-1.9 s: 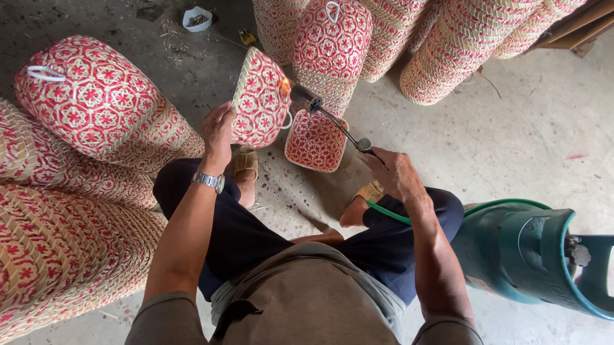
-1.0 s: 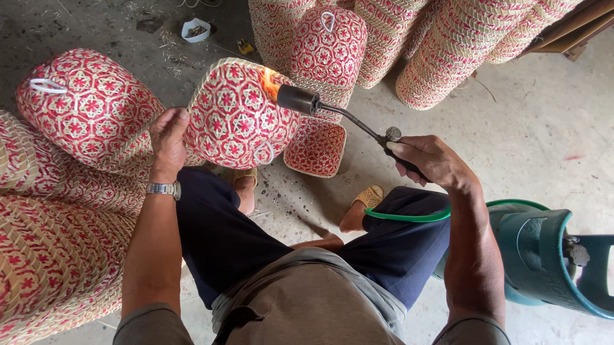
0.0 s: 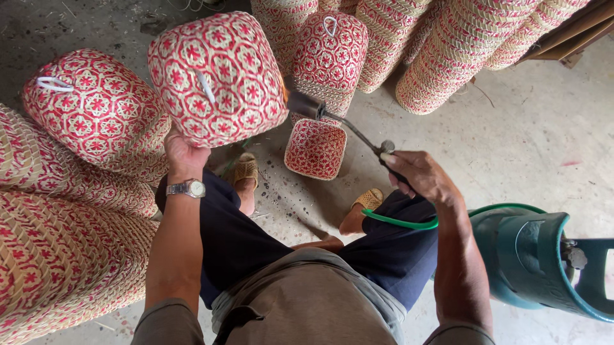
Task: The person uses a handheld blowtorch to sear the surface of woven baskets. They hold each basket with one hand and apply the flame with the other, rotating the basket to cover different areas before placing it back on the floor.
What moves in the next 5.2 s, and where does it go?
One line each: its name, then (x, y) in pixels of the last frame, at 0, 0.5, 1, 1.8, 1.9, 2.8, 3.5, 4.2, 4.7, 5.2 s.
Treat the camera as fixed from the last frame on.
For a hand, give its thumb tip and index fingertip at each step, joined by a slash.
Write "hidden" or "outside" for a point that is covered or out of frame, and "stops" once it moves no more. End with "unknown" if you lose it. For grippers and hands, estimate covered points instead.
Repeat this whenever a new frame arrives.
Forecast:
gas blowtorch with green hose: (360, 135) (358, 124) (353, 136) (352, 121) (351, 113) (351, 134) (356, 119) (376, 115) (353, 144) (373, 126)
red patterned woven basket: (218, 80) (228, 81) (228, 82) (250, 106) (252, 104) (239, 86) (234, 82) (237, 97) (243, 85) (196, 51)
left hand: (176, 111)/(188, 99) (177, 109)/(189, 98) (174, 103)/(182, 99) (210, 105)/(215, 103) (214, 106)/(220, 104) (198, 111)/(206, 102) (176, 100)/(182, 94) (170, 99)/(179, 91) (199, 102)/(202, 95) (144, 99)/(147, 86)
right hand: (387, 157)/(391, 178) (382, 149)/(384, 170) (382, 155)/(388, 177) (381, 138)/(389, 164) (378, 137)/(376, 151) (378, 159)/(381, 175) (379, 142)/(381, 157) (403, 133)/(403, 153) (382, 155)/(393, 172) (393, 153)/(399, 177)

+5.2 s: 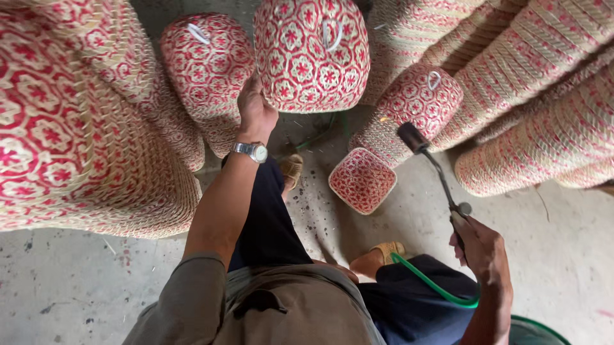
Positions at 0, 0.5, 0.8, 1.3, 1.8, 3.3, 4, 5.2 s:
gas blowtorch with green hose: (444, 184) (450, 172) (463, 170) (468, 171) (462, 172) (524, 186) (516, 177) (415, 184)
red patterned woven basket: (311, 55) (199, 38) (201, 51) (206, 49) (214, 47) stops
red patterned woven basket: (363, 180) (363, 180) (363, 180) (363, 180) (363, 180) (363, 180) (357, 179) (331, 76)
left hand: (252, 76)/(259, 66) (160, 74)/(165, 62) (156, 72)/(168, 70) (218, 34)/(197, 12) (212, 10)/outside (337, 189)/(319, 184) (337, 198)/(341, 199) (290, 106)/(289, 91)
right hand: (455, 216)/(450, 240) (463, 216)/(454, 236) (474, 219)/(462, 237) (477, 223)/(465, 240) (470, 222)/(459, 239) (488, 205)/(483, 207) (483, 201)/(479, 203) (423, 226)/(420, 229)

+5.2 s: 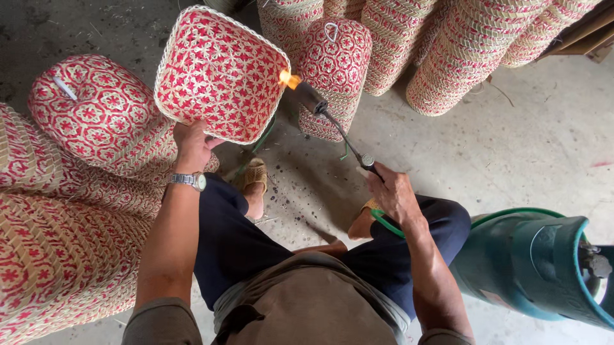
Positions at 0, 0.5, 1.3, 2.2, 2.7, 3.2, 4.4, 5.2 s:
gas blowtorch with green hose: (345, 138) (321, 158) (338, 136) (344, 130) (305, 133) (371, 114) (362, 116) (348, 121)
red patterned woven basket: (223, 76) (215, 68) (230, 79) (254, 115) (276, 125) (291, 123) (289, 129) (259, 107)
left hand: (207, 118)/(201, 105) (211, 116)/(206, 108) (215, 123)/(204, 112) (220, 130)/(220, 126) (245, 135)/(242, 131) (271, 157)/(267, 147) (249, 153)/(254, 147) (243, 148)/(240, 139)
right hand: (368, 173)/(368, 177) (348, 186)/(350, 183) (361, 164)/(359, 160) (366, 161)/(369, 173) (337, 162)/(334, 162) (354, 155)/(361, 167) (375, 155)/(378, 161) (362, 158)/(371, 156)

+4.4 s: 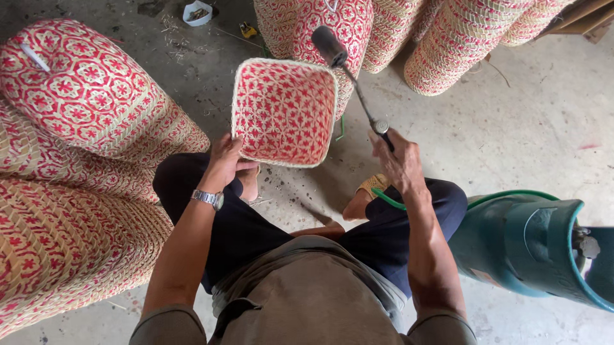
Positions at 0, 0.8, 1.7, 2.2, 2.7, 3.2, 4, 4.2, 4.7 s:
gas blowtorch with green hose: (362, 99) (347, 103) (328, 134) (325, 130) (305, 131) (297, 126) (336, 128) (326, 113) (337, 123)
red patterned woven basket: (284, 112) (253, 88) (227, 69) (243, 70) (271, 76) (288, 94) (274, 93) (285, 100) (277, 98)
left hand: (241, 137)/(246, 131) (235, 132)/(231, 123) (223, 120)/(212, 113) (233, 124)/(216, 113) (252, 132)/(232, 116) (265, 141)/(250, 124) (256, 137)/(247, 123) (263, 138)/(254, 124) (257, 135)/(240, 118)
right hand: (374, 140)/(377, 146) (362, 142)/(371, 141) (352, 161)/(358, 148) (345, 161)/(350, 150) (328, 155)/(331, 145) (322, 155)/(326, 145) (345, 161)/(352, 163) (339, 148)/(342, 149) (349, 155)/(358, 154)

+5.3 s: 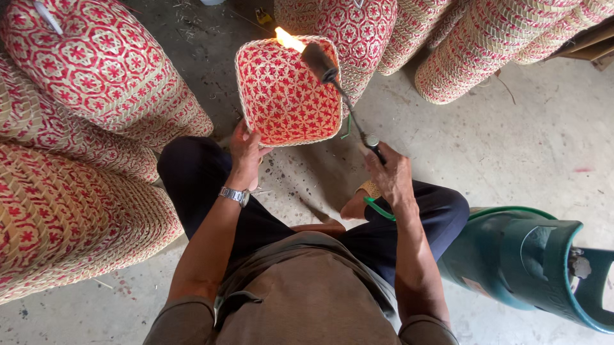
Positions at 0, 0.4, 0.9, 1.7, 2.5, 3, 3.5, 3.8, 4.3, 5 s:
gas blowtorch with green hose: (352, 114) (401, 95) (369, 97) (369, 128) (383, 122) (371, 130) (356, 139) (335, 145) (365, 128) (371, 126)
red patterned woven basket: (289, 91) (324, 123) (317, 131) (265, 92) (237, 85) (228, 63) (229, 42) (225, 37) (228, 44) (246, 62)
left hand: (260, 128)/(254, 113) (274, 152)/(276, 139) (308, 173)/(306, 166) (217, 79)/(217, 98) (160, 77)/(187, 62) (157, 77)/(188, 58) (163, 76)/(197, 55) (169, 78)/(198, 53) (159, 71)/(179, 56) (183, 60)/(200, 77)
right hand: (362, 147)/(369, 154) (372, 140)/(388, 149) (368, 143)/(374, 146) (394, 163)/(400, 165) (403, 160)/(411, 174) (394, 166)/(404, 178) (378, 171)/(388, 178) (360, 178)/(367, 176) (381, 169)/(391, 180) (393, 162)/(396, 177)

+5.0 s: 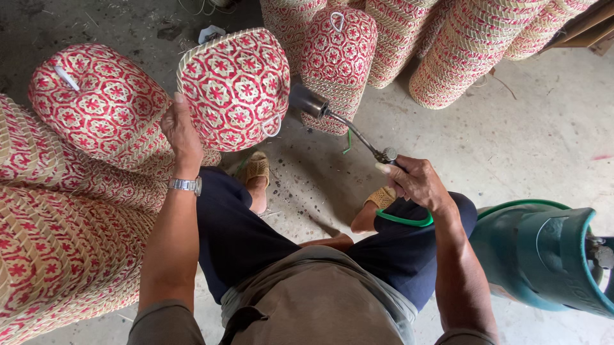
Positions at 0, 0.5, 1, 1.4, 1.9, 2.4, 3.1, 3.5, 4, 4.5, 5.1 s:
gas blowtorch with green hose: (358, 134) (361, 120) (332, 133) (329, 144) (349, 141) (363, 138) (363, 125) (368, 138) (370, 121) (355, 127) (363, 119)
red patterned woven basket: (235, 90) (254, 105) (263, 107) (245, 95) (243, 99) (251, 97) (252, 109) (234, 87) (203, 72) (59, 70) (76, 84)
left hand: (178, 96)/(194, 109) (206, 108)/(212, 130) (245, 122)/(252, 113) (230, 110)/(233, 101) (211, 110)/(219, 102) (205, 107)/(211, 101) (208, 110)/(213, 104) (185, 111)/(195, 98) (165, 100)/(168, 86) (80, 104)/(65, 98) (127, 105)/(56, 96)
right hand: (382, 166)/(389, 180) (378, 152)/(384, 157) (355, 161)/(366, 154) (355, 173)/(362, 166) (368, 170)/(374, 169) (382, 164)/(388, 178) (390, 151)/(397, 161) (391, 160)/(393, 166) (385, 159)/(392, 179) (376, 164)/(385, 181) (380, 159)/(387, 176)

